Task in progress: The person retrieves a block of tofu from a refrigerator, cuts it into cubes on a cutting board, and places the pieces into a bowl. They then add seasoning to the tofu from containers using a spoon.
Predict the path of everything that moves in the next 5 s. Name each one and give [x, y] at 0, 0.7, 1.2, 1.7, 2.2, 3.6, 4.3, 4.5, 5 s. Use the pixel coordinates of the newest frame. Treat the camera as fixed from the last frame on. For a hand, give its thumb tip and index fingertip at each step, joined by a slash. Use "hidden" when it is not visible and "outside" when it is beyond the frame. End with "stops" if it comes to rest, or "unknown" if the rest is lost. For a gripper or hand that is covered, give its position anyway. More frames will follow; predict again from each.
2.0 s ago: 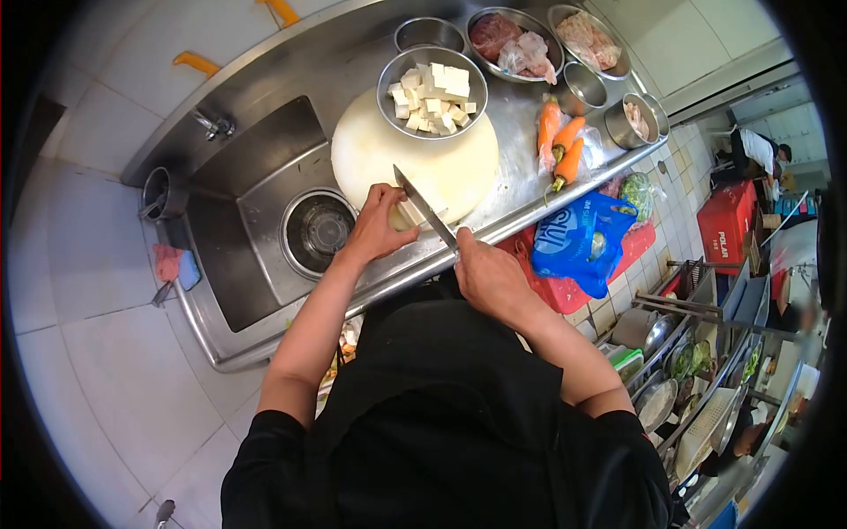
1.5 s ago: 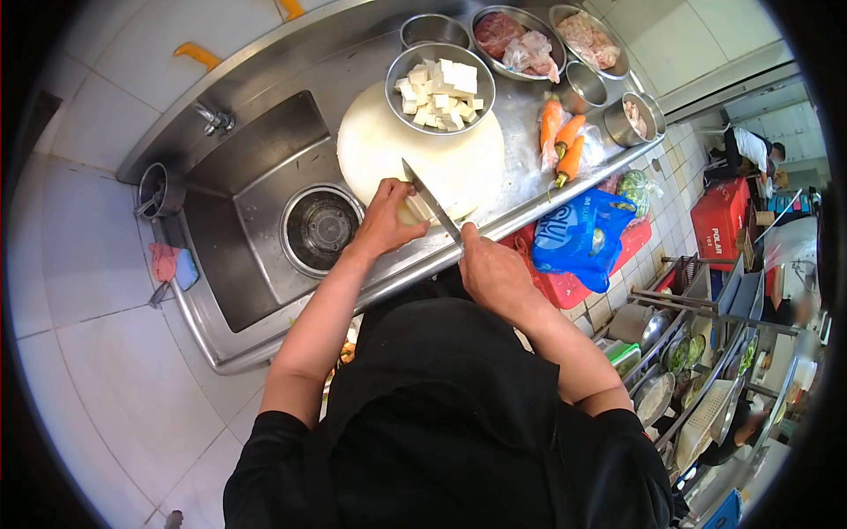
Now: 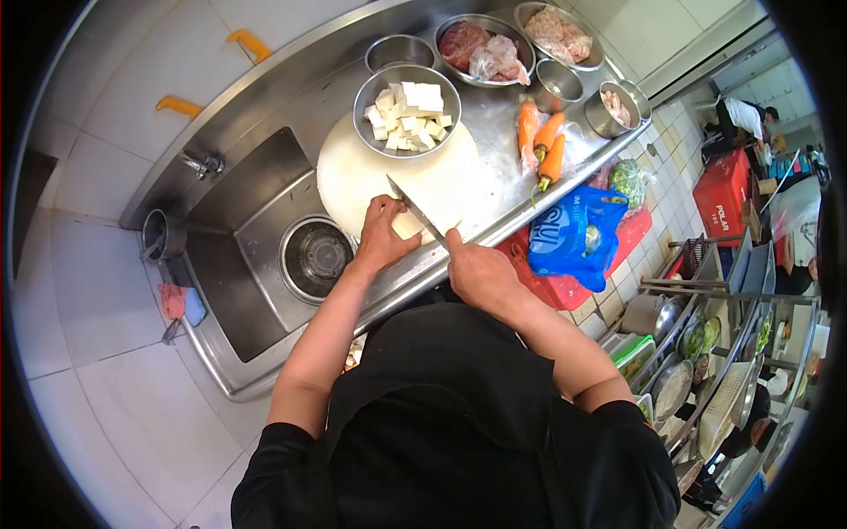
cleaver with wooden handle: [422, 217] [429, 224] [458, 214] [514, 220] [458, 204] [435, 204] [412, 224] [409, 223] [405, 217]
block of tofu: [413, 224] [418, 220] [442, 227] [431, 219] [418, 194] [399, 207] [400, 219] [400, 218] [404, 213]
left hand: [416, 233]/[402, 206] [417, 226]/[417, 212] [384, 198]/[399, 152] [397, 238]/[434, 208] [422, 224]/[385, 185] [401, 199]/[362, 188] [405, 232]/[391, 208] [405, 230]/[390, 208] [403, 233]/[388, 214]
right hand: [461, 255]/[460, 246] [452, 256]/[450, 244] [493, 268]/[490, 241] [538, 260]/[540, 247] [488, 236]/[492, 227] [466, 236]/[470, 226] [451, 259]/[454, 246] [449, 258]/[451, 246] [440, 250]/[442, 242]

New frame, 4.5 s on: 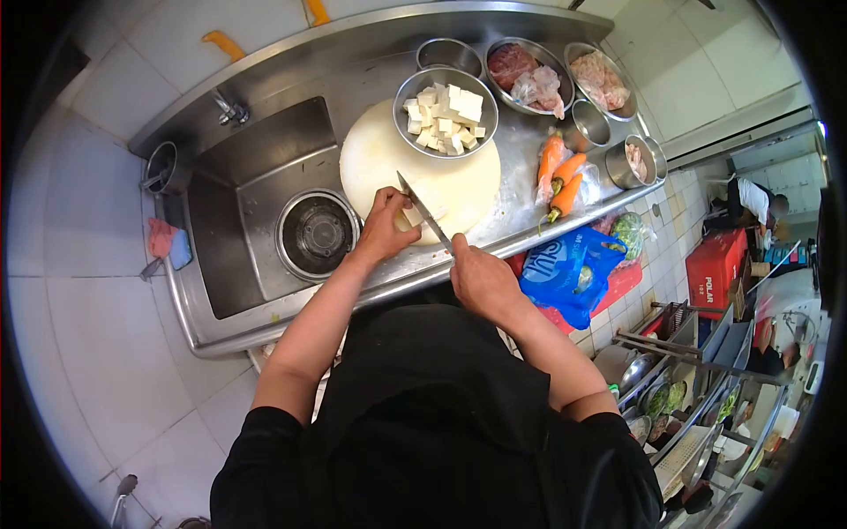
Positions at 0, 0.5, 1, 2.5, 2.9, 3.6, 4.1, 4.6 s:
cleaver with wooden handle: [427, 218] [439, 212] [499, 202] [489, 198] [532, 220] [512, 220] [571, 128] [611, 160]
block of tofu: [420, 212] [424, 208] [427, 207] [426, 209] [444, 206] [439, 200] [467, 112] hidden
left hand: [417, 226]/[408, 201] [414, 227]/[404, 206] [425, 223]/[412, 188] [422, 223]/[413, 193] [424, 231]/[449, 177] [423, 221]/[429, 184] [439, 132]/[451, 103] [422, 102]/[430, 82]
right hand: [457, 262]/[462, 251] [447, 253]/[450, 246] [477, 247]/[486, 237] [468, 249]/[475, 238] [505, 255]/[504, 248] [475, 251]/[468, 248] [528, 174]/[532, 170] [561, 234]/[559, 222]

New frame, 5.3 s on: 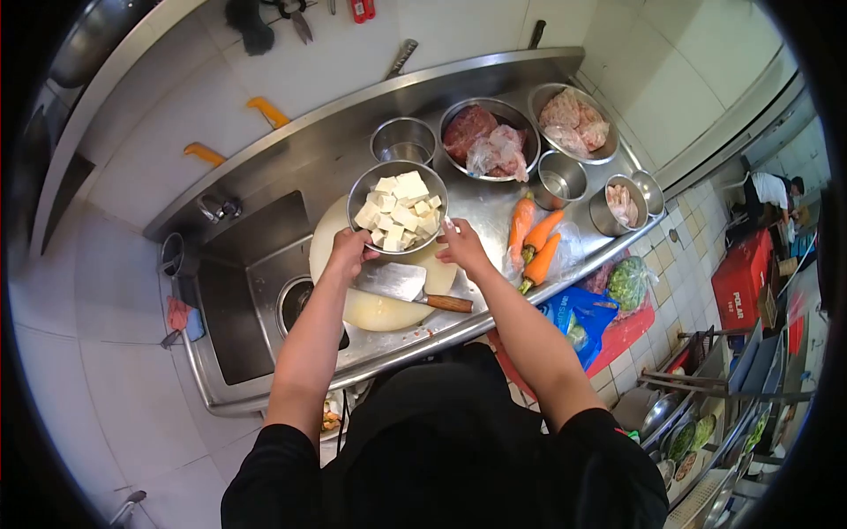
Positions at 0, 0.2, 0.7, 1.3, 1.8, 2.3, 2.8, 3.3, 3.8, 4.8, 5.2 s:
steel bowl of tofu cubes: [397, 208] [408, 216] [460, 241] [517, 384] [545, 474] outside outside outside outside outside outside
left hand: [371, 233]/[371, 231] [379, 248]/[379, 245] [424, 265]/[428, 259] [484, 375]/[488, 373] [530, 469]/[534, 468] outside/[570, 528] outside outside outside outside outside
right hand: [442, 231]/[441, 223] [450, 214]/[447, 208] [513, 243]/[517, 230] [550, 394]/[573, 373] [564, 499]/[582, 490] unknown

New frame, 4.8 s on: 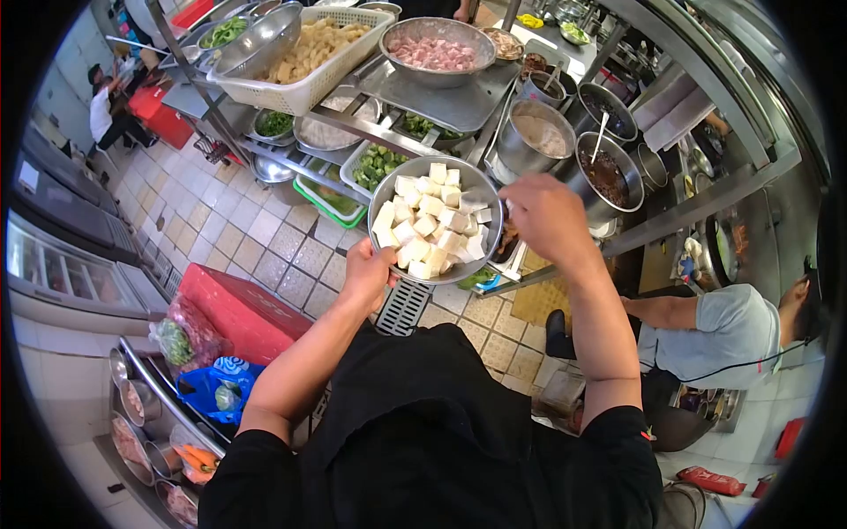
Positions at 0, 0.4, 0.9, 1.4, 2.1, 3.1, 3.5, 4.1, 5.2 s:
steel bowl of tofu cubes: [435, 220] [437, 238] [429, 229] [431, 227] [428, 210] [458, 180] [478, 205] [461, 189] [452, 172]
metal seasoning spoon: [486, 201] [551, 139] [547, 137] [547, 137] [547, 137] [538, 125] [510, 135] [500, 199] [481, 169]
left hand: [393, 248]/[396, 244] [392, 258]/[395, 256] [383, 245]/[390, 239] [388, 240]/[395, 230] [385, 232]/[389, 226] [414, 199]/[417, 197] [430, 216]/[434, 211] [420, 209]/[421, 206] [413, 193]/[413, 188]
right hand: [518, 203]/[507, 192] [561, 144]/[564, 142] [477, 237]/[470, 233] [478, 230]/[472, 225] [529, 170]/[535, 141] [567, 136]/[555, 129] [540, 145]/[527, 138] [533, 194]/[522, 187] [519, 167]/[504, 158]

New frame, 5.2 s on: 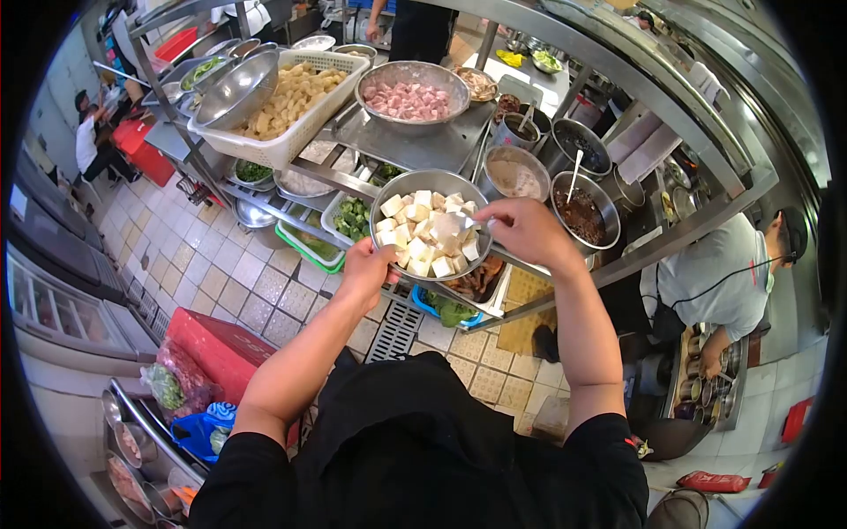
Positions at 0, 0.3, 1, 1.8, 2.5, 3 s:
steel bowl of tofu cubes: [431, 226] [430, 230] [427, 238] [401, 283] [397, 279] [386, 280]
metal seasoning spoon: [459, 224] [488, 212] [532, 191] stops
left hand: [394, 249]/[394, 244] [393, 251]/[393, 247] [385, 263]/[390, 258] [363, 301]/[367, 296] [356, 303]/[358, 295] [349, 301]/[352, 291]
right hand: [496, 221]/[481, 212] [514, 220]/[500, 211] [499, 231]/[505, 236] [446, 292]/[437, 294] [443, 292]/[435, 290] [432, 288]/[424, 285]

